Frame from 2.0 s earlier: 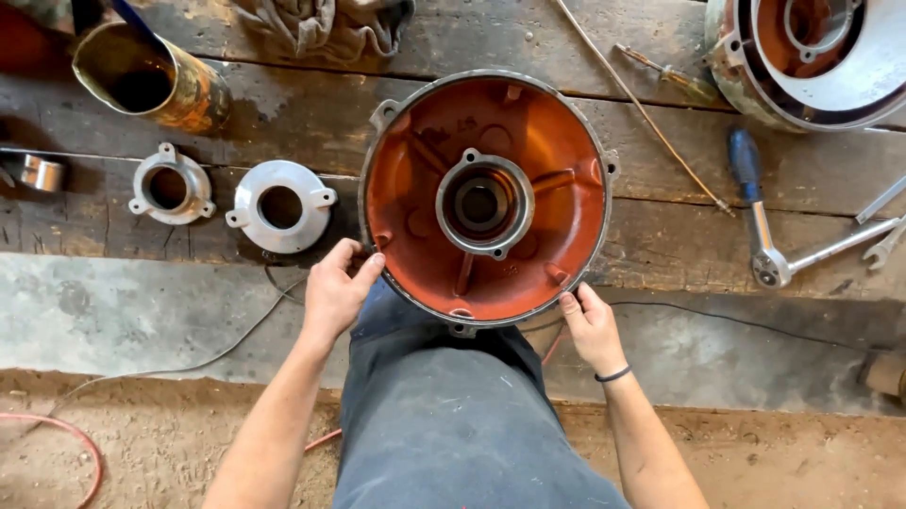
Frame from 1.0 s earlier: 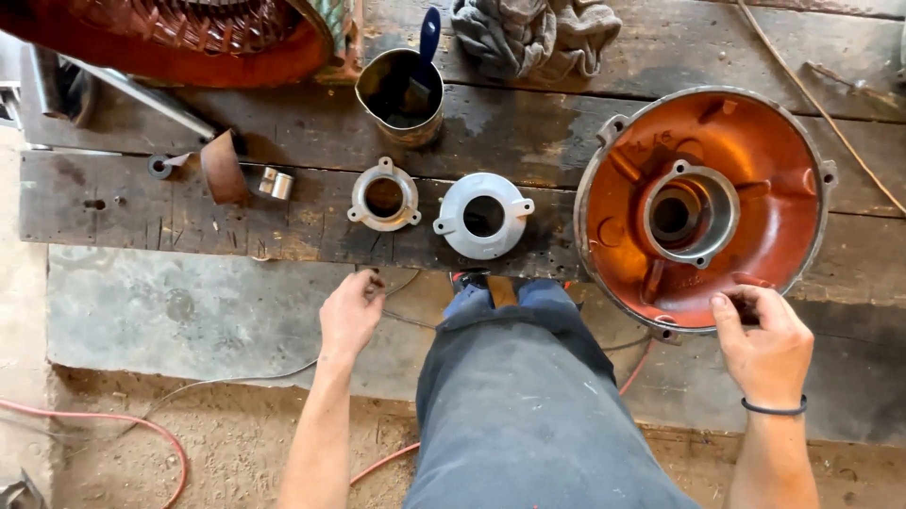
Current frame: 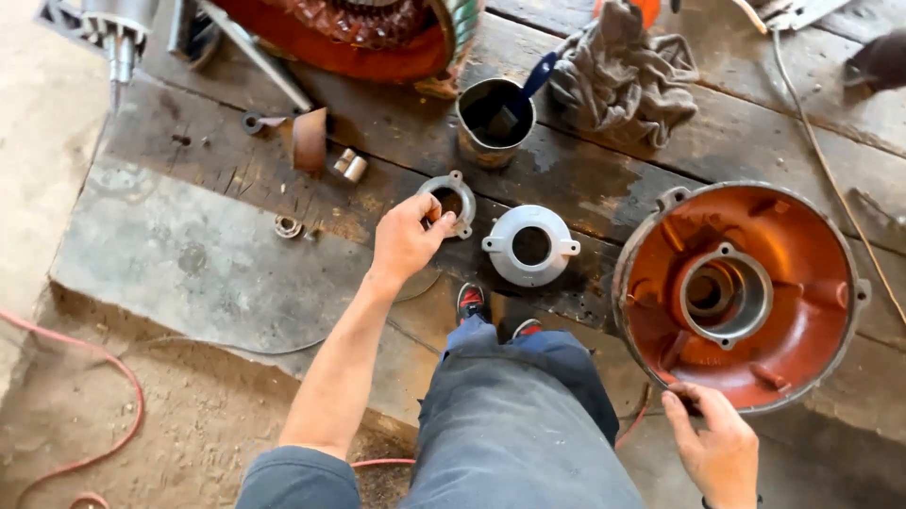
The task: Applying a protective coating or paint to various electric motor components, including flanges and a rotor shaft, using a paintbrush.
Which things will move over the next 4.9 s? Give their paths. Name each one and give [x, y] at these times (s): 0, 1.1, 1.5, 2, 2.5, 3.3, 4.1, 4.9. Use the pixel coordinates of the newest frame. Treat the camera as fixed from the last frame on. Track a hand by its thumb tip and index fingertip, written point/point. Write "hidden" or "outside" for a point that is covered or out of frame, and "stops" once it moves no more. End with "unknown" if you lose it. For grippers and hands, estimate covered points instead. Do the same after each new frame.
left hand: [447, 219]/[426, 230] [277, 486]/[284, 479] [107, 454]/[112, 444] outside/[20, 415] outside outside outside outside
right hand: [668, 399]/[672, 390] [299, 371]/[306, 361] [336, 302]/[358, 291] [34, 182]/[55, 178] outside outside outside [20, 60]/[36, 76]

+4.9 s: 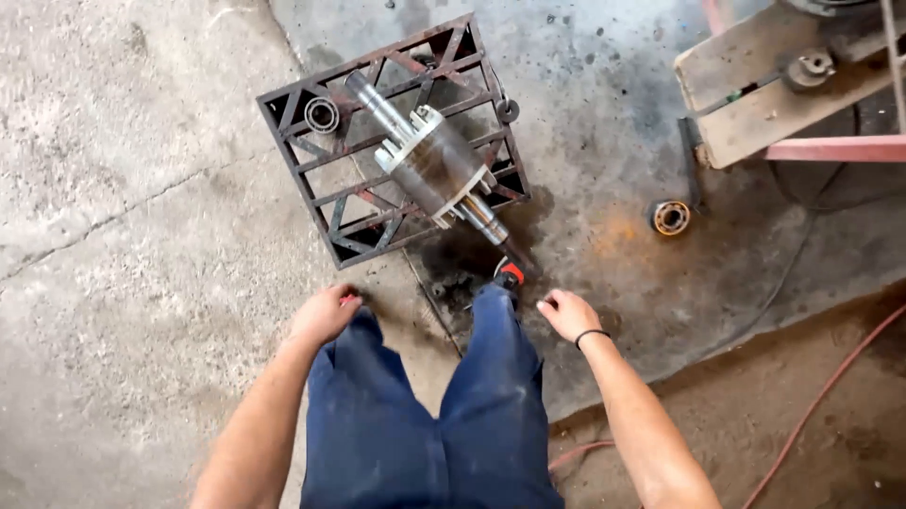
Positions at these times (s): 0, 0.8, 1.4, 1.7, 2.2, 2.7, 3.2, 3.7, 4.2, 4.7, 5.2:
steel motor rotor with shaft: [435, 167] [436, 168] [396, 195] [384, 210] [383, 221] [383, 225] [369, 230] [380, 230] [366, 230] [371, 221] [366, 210]
right hand: [538, 300]/[543, 299] [462, 180]/[479, 184] [387, 246]/[415, 244] [373, 265]/[397, 259] [442, 213]/[445, 212] [409, 193]/[423, 211] [397, 213]/[414, 222] [407, 237]/[414, 249] [368, 215]/[404, 213] [356, 194]/[391, 183] [346, 170]/[379, 158]

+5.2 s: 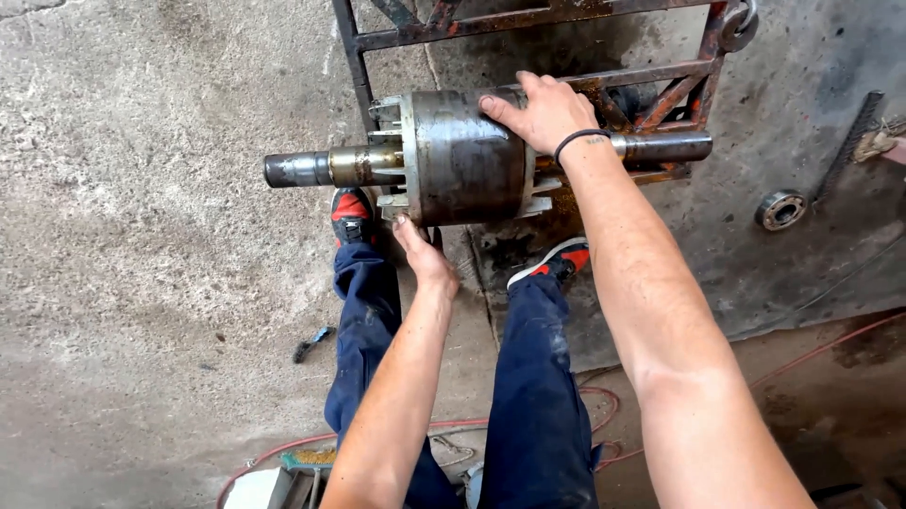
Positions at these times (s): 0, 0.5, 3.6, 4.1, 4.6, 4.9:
steel motor rotor with shaft: [464, 157] [458, 158] hidden [472, 134] stops
right hand: [483, 100]/[523, 76] [499, 105]/[530, 77] outside outside outside unknown

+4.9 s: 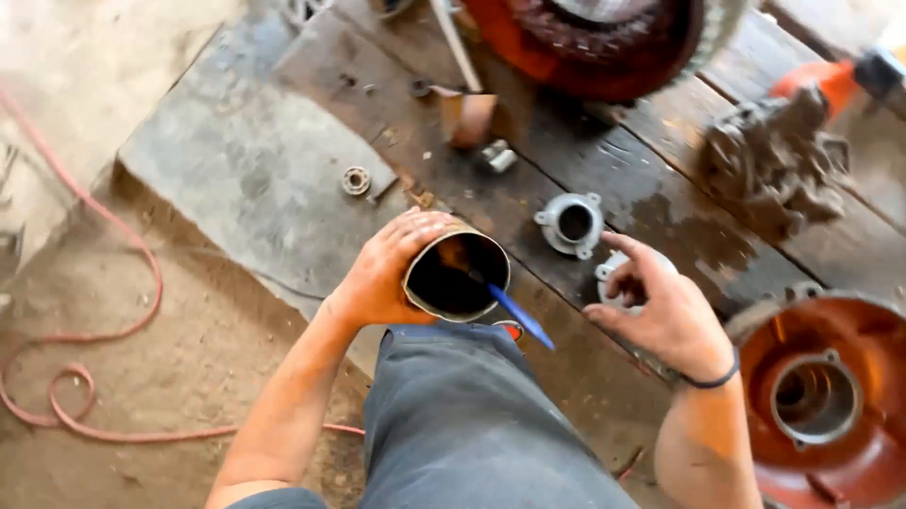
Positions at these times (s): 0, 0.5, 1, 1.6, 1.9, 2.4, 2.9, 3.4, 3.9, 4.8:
open tin can: [456, 273] [68, 267] outside outside outside outside outside outside outside outside
blue-handled paintbrush: [507, 304] [66, 306] outside outside outside outside outside outside outside outside
left hand: [456, 316]/[447, 227] [154, 304]/[90, 253] [10, 155]/outside outside outside outside outside outside outside outside
right hand: [594, 315]/[605, 235] [102, 314]/[92, 294] outside outside outside outside outside outside outside outside

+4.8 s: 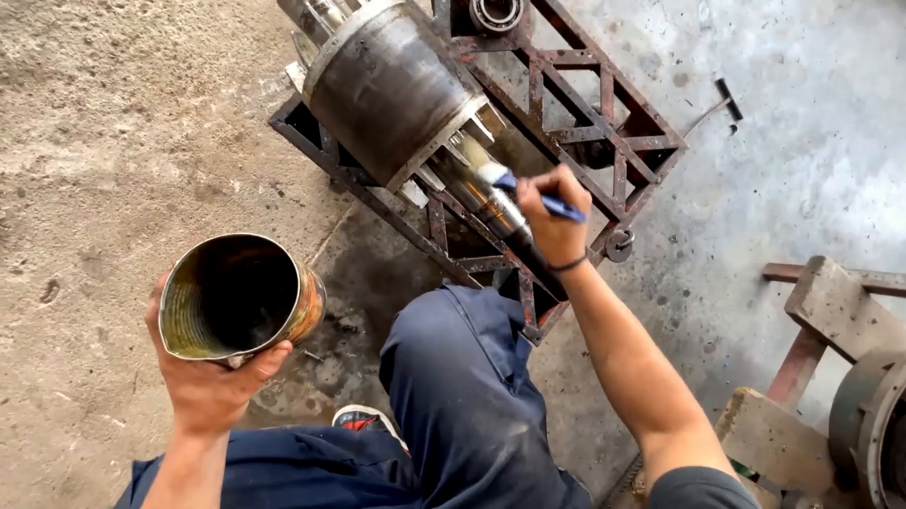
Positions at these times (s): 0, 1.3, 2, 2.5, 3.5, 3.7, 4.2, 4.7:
open tin can: [238, 298] [256, 286] [271, 276] [273, 283] [320, 301] [325, 306] [314, 286] [297, 291]
blue-handled paintbrush: [521, 189] [574, 277] [596, 260] [559, 232] [380, 325] [367, 324] [505, 203] [493, 209]
left hand: [277, 353]/[172, 286] [284, 333]/[200, 264] [295, 325]/[224, 254] [299, 333]/[221, 258] [351, 333]/[308, 275] [350, 336]/[307, 278] [336, 327]/[261, 258] [325, 337]/[242, 268]
right hand: [526, 184]/[536, 198] [590, 276]/[598, 291] [604, 262]/[609, 274] [572, 234]/[577, 248] [354, 320]/[366, 319] [338, 321]/[357, 324] [508, 194]/[520, 210] [496, 210]/[505, 225]

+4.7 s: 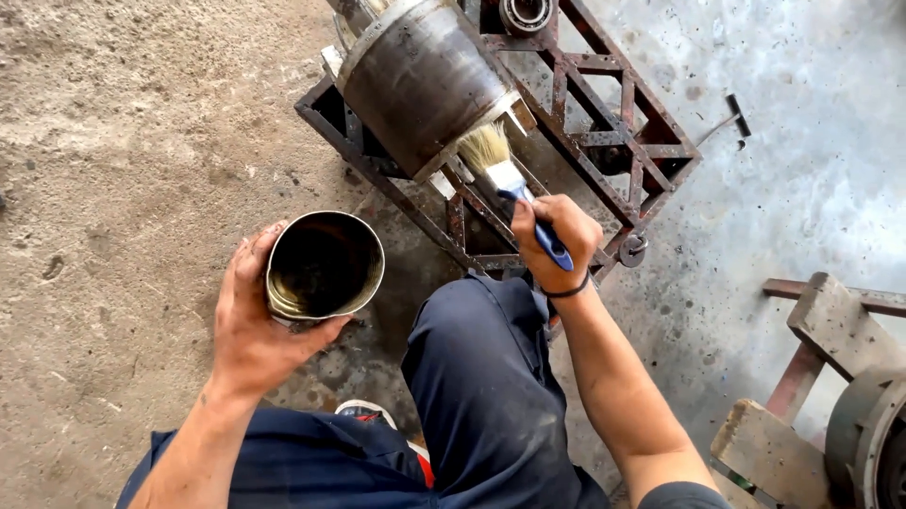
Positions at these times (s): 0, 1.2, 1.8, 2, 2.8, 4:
open tin can: [324, 267] [322, 283] [316, 283] stops
blue-handled paintbrush: [521, 198] [561, 160] [571, 143] [573, 131] [584, 113] [582, 126]
left hand: [348, 317]/[272, 239] [340, 332]/[267, 253] [335, 332]/[262, 252] stops
right hand: [523, 199]/[531, 215] [558, 170]/[570, 176] [576, 134]/[591, 152] [579, 120]/[592, 130] [591, 99]/[600, 108] [590, 114]/[601, 121]

